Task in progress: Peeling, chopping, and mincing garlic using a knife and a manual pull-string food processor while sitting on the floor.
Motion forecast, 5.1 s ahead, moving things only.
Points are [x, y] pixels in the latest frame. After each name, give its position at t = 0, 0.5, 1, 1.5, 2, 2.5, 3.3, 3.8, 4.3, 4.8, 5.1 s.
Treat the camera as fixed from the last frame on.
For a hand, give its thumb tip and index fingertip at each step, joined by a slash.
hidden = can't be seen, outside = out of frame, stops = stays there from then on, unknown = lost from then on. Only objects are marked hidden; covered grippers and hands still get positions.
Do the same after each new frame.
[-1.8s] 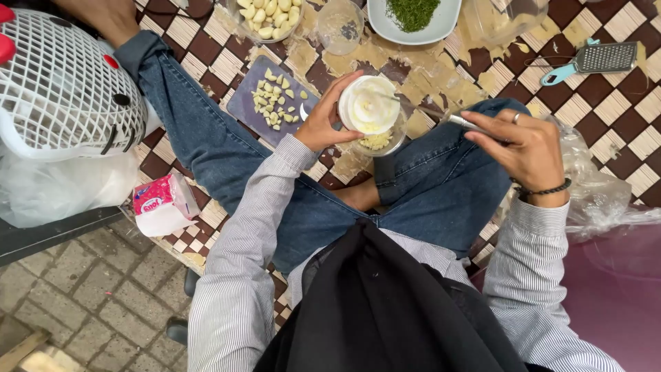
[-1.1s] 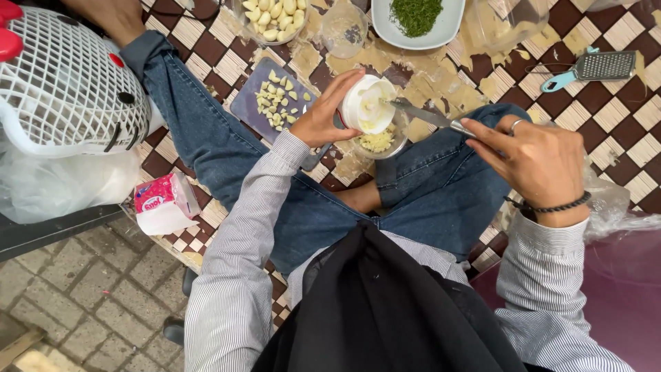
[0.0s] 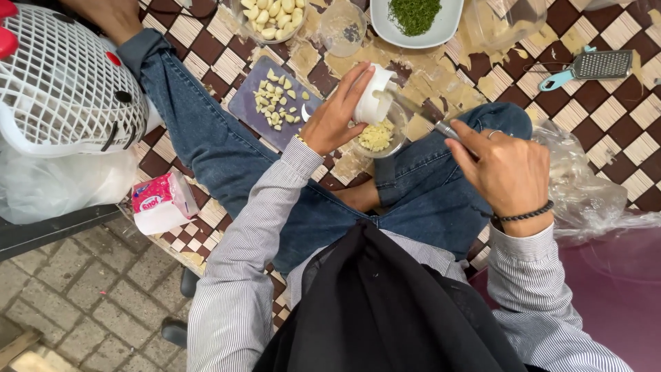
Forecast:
steel kitchen knife: [436, 124] [434, 135] [439, 135] [431, 135] [432, 125] [413, 133] [419, 132] [425, 125] [433, 132] [439, 128] [434, 119]
left hand: [362, 125]/[372, 68] [360, 121]/[373, 69] [363, 129]/[357, 65] [359, 135]/[360, 68] [358, 138]/[361, 70] [364, 137]/[364, 68] [373, 132]/[373, 65] [369, 131]/[374, 68] [366, 131]/[365, 68] [359, 131]/[360, 67] [364, 123]/[355, 60]
right hand: [454, 136]/[462, 121] [455, 147]/[458, 135] [471, 142]/[467, 128] [472, 138]/[455, 131] [491, 129]/[444, 120] [445, 146]/[437, 132] [471, 150]/[436, 131] [481, 137]/[447, 126] [477, 136]/[461, 126] [479, 135]/[465, 123] [466, 136]/[464, 119]

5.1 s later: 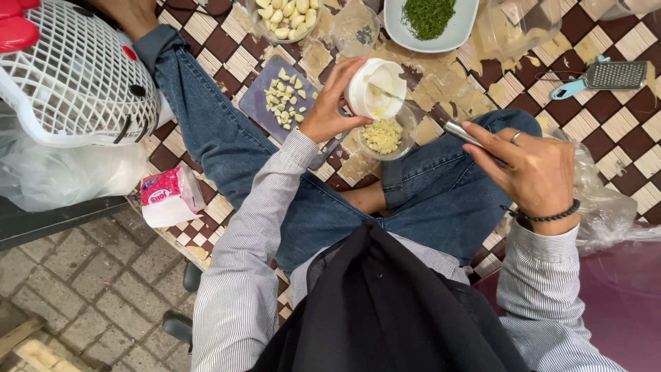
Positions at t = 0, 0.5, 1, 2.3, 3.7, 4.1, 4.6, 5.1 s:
white chopper cup: [376, 90] [371, 84] [374, 88] [380, 94] [378, 104] stops
steel kitchen knife: [442, 122] [441, 129] [451, 116] [439, 130] [440, 141] [434, 143] [430, 140] [441, 128]
left hand: [372, 124]/[366, 60] [373, 119]/[356, 55] [369, 125]/[362, 59] [363, 123]/[378, 78] [362, 135]/[374, 85] [364, 134]/[378, 90] [362, 136]/[379, 91] [359, 132]/[386, 93]
right hand: [473, 140]/[472, 123] [476, 144]/[473, 130] [484, 135]/[481, 118] [471, 141]/[464, 130] [467, 153]/[465, 141] [462, 152]/[458, 141] [463, 149]/[454, 138] [466, 136]/[462, 124]

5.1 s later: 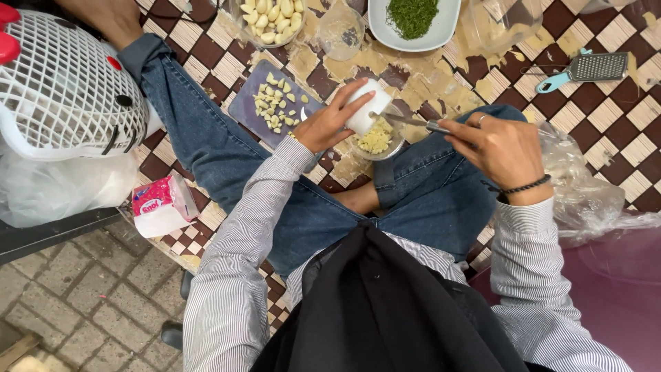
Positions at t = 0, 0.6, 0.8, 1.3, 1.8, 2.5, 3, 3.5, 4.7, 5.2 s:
white chopper cup: [367, 106] [372, 105] [374, 106] [369, 105] [369, 103] [368, 101] [365, 101] [363, 99] [346, 109] [345, 130]
steel kitchen knife: [427, 124] [433, 126] [428, 129] [432, 125] [434, 129] [433, 137] [432, 134] [434, 135] [440, 137] [451, 144]
left hand: [348, 133]/[372, 93] [351, 130]/[377, 91] [354, 132]/[379, 95] [353, 132]/[372, 91] [351, 129]/[372, 91] [349, 128]/[368, 89] [353, 129]/[367, 87] [352, 129]/[361, 79] [342, 113]/[339, 104] [339, 132]/[335, 125]
right hand: [452, 131]/[447, 119] [464, 133]/[457, 121] [457, 136]/[447, 122] [463, 133]/[455, 120] [462, 140]/[455, 125] [464, 148]/[454, 133] [462, 146]/[452, 131] [464, 146]/[456, 132] [465, 157]/[466, 134] [475, 163]/[475, 143]

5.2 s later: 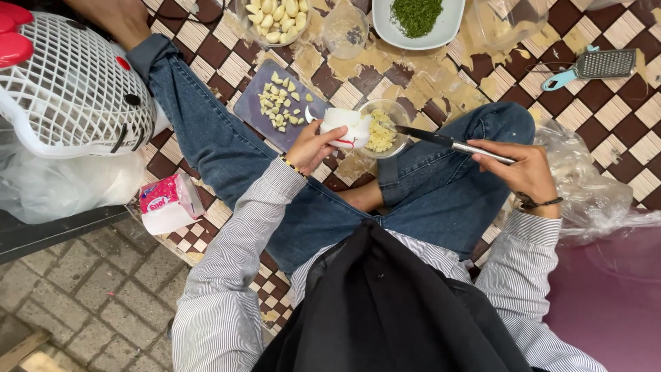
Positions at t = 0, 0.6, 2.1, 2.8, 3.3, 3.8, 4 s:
white chopper cup: [346, 128] [344, 118] [358, 115] [362, 118] [363, 107] [360, 112] [344, 110]
steel kitchen knife: [451, 143] [442, 132] [452, 110] [501, 90] [450, 110] [478, 113] [462, 120]
left hand: [340, 131]/[337, 123] [336, 133]/[329, 107] [349, 133]/[339, 105] [359, 145]/[343, 100] [364, 141]/[351, 86] [352, 139]/[361, 105] [351, 141]/[335, 98]
right hand: [476, 161]/[475, 141] [467, 153]/[466, 127] [482, 110]/[489, 106] [546, 96]/[551, 84] [474, 115]/[486, 103] [515, 124]/[528, 114] [488, 128]/[502, 119]

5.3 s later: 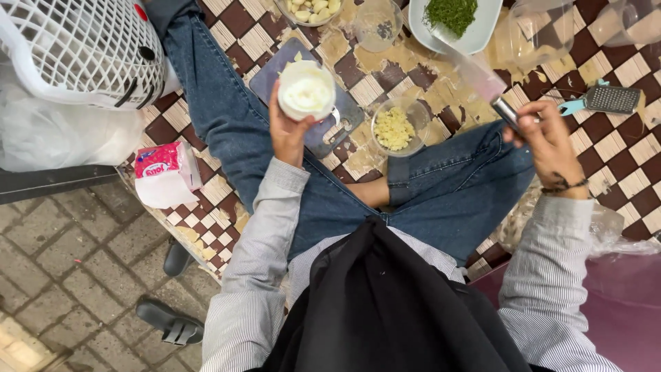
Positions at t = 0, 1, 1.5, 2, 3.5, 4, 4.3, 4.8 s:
white chopper cup: [307, 91] [268, 83] [268, 54] [288, 62] [378, 80] stops
steel kitchen knife: [490, 91] [435, 59] outside hidden [478, 43] [429, 52] [398, 65] [416, 67]
clear bowl of minced garlic: [399, 127] [404, 89] outside hidden hidden hidden hidden hidden
white chopper blade: [336, 119] [336, 119] [336, 119] hidden [331, 106] [368, 95] [381, 99] [400, 85]
left hand: [318, 120]/[277, 82] [277, 110]/[252, 92] [282, 102]/[258, 81] [323, 119]/[288, 87] [329, 103]/[327, 93] [364, 95]/[362, 92] [374, 102]/[373, 99] [348, 102]/[343, 90]
right hand: [524, 116]/[518, 113] [429, 69]/[438, 73] outside unknown

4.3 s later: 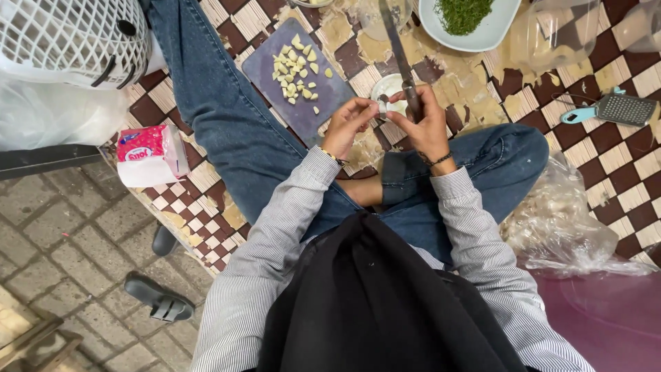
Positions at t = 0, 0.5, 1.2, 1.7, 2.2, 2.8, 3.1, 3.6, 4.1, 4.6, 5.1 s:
steel kitchen knife: [404, 72] [388, 83] [341, 104] [331, 114] [342, 103] [371, 91] [328, 97] [281, 53] stops
white chopper blade: [383, 105] [406, 91] [388, 108] [391, 112] [393, 108] [405, 77] stops
chopped garlic pieces: [295, 70] [295, 70] [295, 70] [295, 70] [295, 70] [295, 70] [295, 70] [295, 75] [286, 84] [282, 78] [321, 65]
left hand: [376, 107]/[375, 103] [348, 104]/[344, 89] [375, 133]/[368, 121] [390, 136]/[381, 122] [391, 137]/[382, 121] [399, 112]/[389, 93] [282, 58]/[275, 31] [300, 79]/[308, 61] [287, 96]/[280, 73] [268, 88]/[262, 75] [272, 95]/[266, 76]
right hand: [386, 113]/[403, 100] [409, 98]/[424, 82] [395, 114]/[399, 98] [406, 107]/[401, 94] [402, 110]/[406, 93] [434, 103]/[438, 101] [388, 115]/[391, 99] [364, 94]/[364, 69] [276, 114]/[278, 63] [285, 87]/[280, 77] [315, 61]/[314, 57]

